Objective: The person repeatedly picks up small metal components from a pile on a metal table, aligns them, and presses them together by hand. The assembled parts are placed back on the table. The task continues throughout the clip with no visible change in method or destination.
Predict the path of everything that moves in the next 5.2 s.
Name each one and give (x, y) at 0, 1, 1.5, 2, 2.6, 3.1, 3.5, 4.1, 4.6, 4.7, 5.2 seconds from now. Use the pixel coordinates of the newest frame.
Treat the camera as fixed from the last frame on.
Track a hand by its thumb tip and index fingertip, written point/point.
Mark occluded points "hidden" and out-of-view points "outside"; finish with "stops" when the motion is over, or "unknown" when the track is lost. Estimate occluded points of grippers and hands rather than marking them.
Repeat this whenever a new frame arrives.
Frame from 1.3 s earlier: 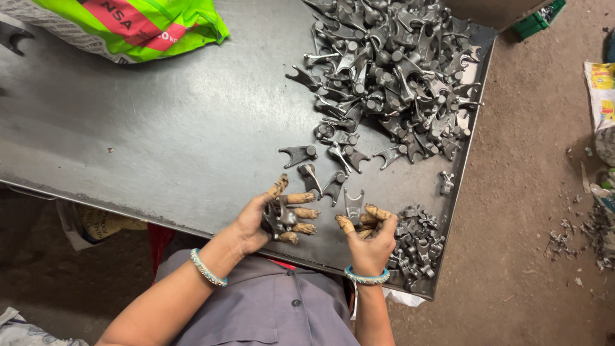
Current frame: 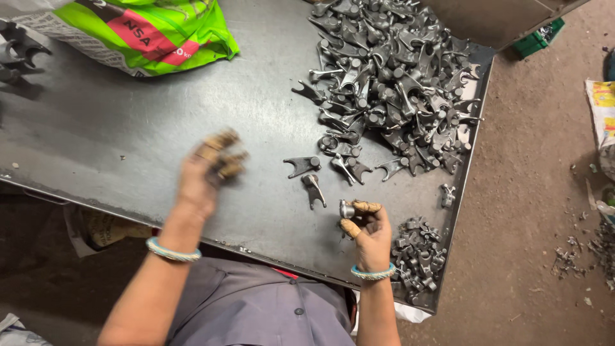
dark metal shift fork: (303, 165) (305, 168) (317, 202) (316, 205) (316, 205) (316, 205) (319, 197) (316, 196) (306, 208) (304, 216) (297, 224)
dark metal shift fork: (313, 190) (297, 193) (298, 218) (300, 241) (184, 166) (83, 132) outside stops
silver metal shift fork: (349, 210) (339, 208) (342, 226) (344, 235) (196, 167) (109, 137) (12, 104) stops
gray metal shift fork: hidden hidden hidden (354, 223) (476, 304) hidden hidden hidden hidden hidden hidden
handful of metal shift forks: hidden hidden hidden hidden hidden hidden hidden (354, 47) (309, 104) (307, 120) (295, 144)
left hand: (218, 145)/(228, 133) (316, 176)/(309, 158) (311, 201)/(309, 194) (320, 224)/(314, 232) (196, 146)/(199, 143) (102, 111)/(88, 99) (320, 111)/(317, 86) (374, 55)/(366, 32) (334, 95)/(324, 77) (327, 116)/(318, 95) (276, 176)/(272, 163)
right hand: (343, 220)/(358, 204) (330, 216)/(342, 201) (358, 229)/(357, 207) (364, 236)/(361, 208) (488, 306)/(507, 312) (358, 226)/(372, 205) (312, 227)/(311, 186) (314, 221)/(305, 175) (296, 215)/(295, 189) (290, 217)/(304, 199) (303, 234)/(311, 212)

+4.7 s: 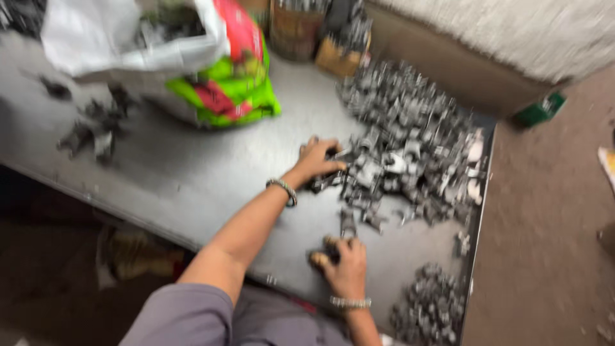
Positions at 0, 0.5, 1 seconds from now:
handful of metal shift forks: (332, 171) (321, 191) (324, 187)
left hand: (351, 168)/(344, 150) (307, 215)/(304, 203) (313, 246)/(318, 248)
right hand: (314, 255)/(328, 239) (325, 274)/(334, 253) (338, 273)/(350, 254)

